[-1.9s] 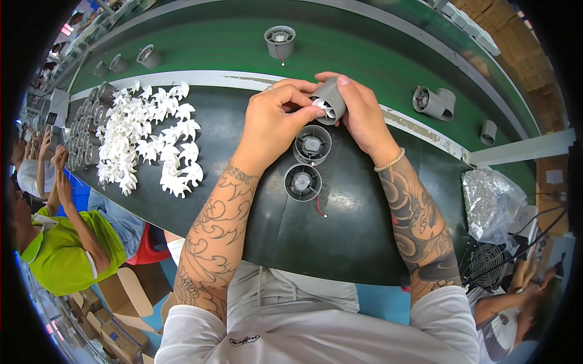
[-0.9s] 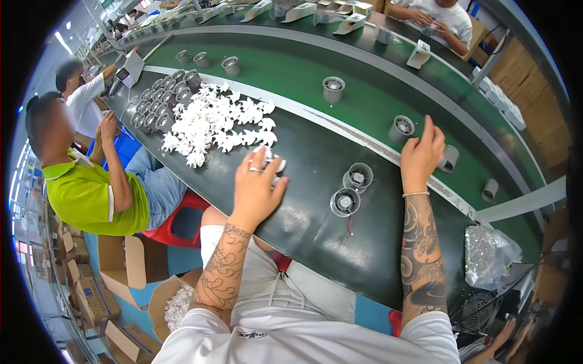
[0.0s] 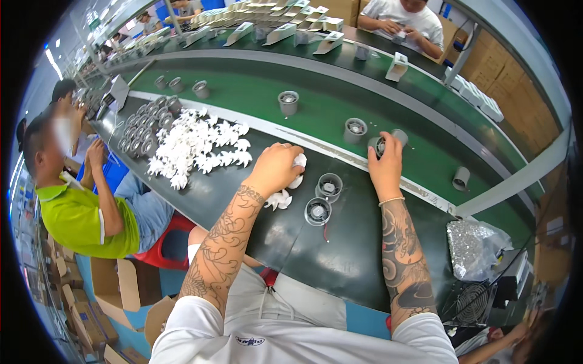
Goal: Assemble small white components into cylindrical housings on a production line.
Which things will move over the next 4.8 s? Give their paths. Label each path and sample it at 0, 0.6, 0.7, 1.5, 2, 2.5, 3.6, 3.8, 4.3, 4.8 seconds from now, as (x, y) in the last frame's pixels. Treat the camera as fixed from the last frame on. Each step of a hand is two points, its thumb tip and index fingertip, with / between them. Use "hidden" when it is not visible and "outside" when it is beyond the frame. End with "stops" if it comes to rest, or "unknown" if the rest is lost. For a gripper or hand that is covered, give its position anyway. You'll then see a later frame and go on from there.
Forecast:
gray cylindrical housing: (378, 146) (351, 156) (348, 158) (343, 158) (342, 159) (345, 164) (375, 135) stops
gray cylindrical housing: (399, 138) (399, 138) (399, 138) (399, 138) (399, 138) (399, 138) (332, 138) (338, 147) (331, 147) (329, 147)
white plastic impeller: (299, 161) (331, 155) (339, 163) (337, 165) (334, 166) (340, 171) hidden hidden hidden hidden
white plastic impeller: hidden (271, 170) (271, 170) (271, 170) (271, 170) (271, 170) (310, 142) (330, 155) (326, 159) (325, 159)
left hand: (301, 168)/(300, 152) (329, 163)/(331, 151) (336, 166)/(341, 157) (332, 164)/(335, 157) (331, 166)/(327, 161) (337, 169)/(333, 155) (310, 145)/(312, 139) (326, 161)/(330, 152) (320, 161)/(325, 154) (321, 159)/(319, 154)
right hand: (372, 146)/(385, 131) (367, 141)/(346, 142) (365, 142)/(344, 142) (357, 143)/(336, 143) (355, 143)/(337, 143) (358, 145)/(339, 149) (353, 130)/(342, 130) (360, 137)/(338, 138) (350, 140)/(330, 140) (347, 139)/(326, 140)

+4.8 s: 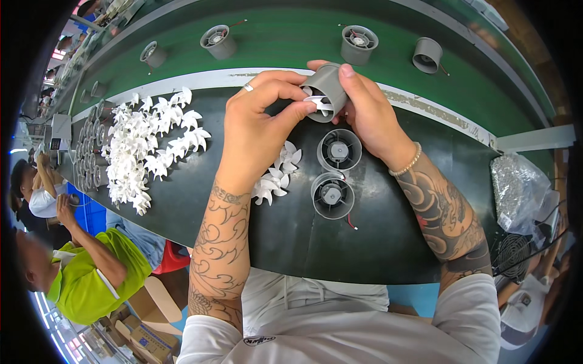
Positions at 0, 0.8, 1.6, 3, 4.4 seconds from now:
gray cylindrical housing: (325, 92) hidden (376, 24) stops
gray cylindrical housing: (426, 55) (426, 55) (363, 64) (319, 103) (307, 28)
gray cylindrical housing: (339, 150) (339, 150) (339, 150) (339, 150) (349, 89)
white plastic impeller: hidden (248, 144) (255, 92) (314, 116) hidden
left hand: (310, 105)/(304, 97) (248, 152)/(244, 123) (257, 100)/(253, 91) (319, 119)/(309, 94) (293, 84)/(294, 71)
right hand: (346, 63)/(309, 70) (450, 64)/(464, 52) (391, 45)/(379, 45) (333, 75)/(307, 86) (366, 57)/(340, 73)

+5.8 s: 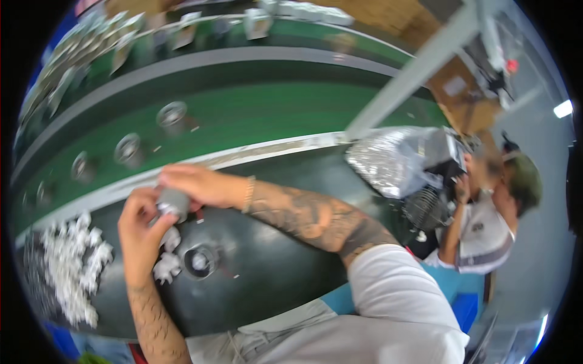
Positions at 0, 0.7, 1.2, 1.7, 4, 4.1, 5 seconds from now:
gray cylindrical housing: (173, 118) (173, 118) (139, 114) hidden (120, 115) stops
gray cylindrical housing: (173, 204) (235, 100) (150, 107) stops
left hand: (172, 215)/(154, 214) (159, 201)/(153, 190) (139, 187)/(137, 185) (138, 179)/(138, 178) unknown
right hand: (165, 175)/(162, 189) (220, 118)/(219, 88) (142, 95)/(134, 103) (132, 138)/(113, 114) (300, 313)/(301, 291) (294, 302)/(294, 281) (323, 268)/(317, 262)

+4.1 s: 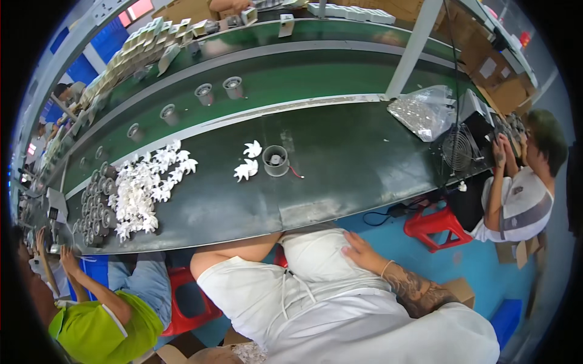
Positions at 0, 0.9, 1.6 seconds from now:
right hand: (344, 251)/(347, 234) (375, 230)/(370, 227) (250, 308)/(239, 305)

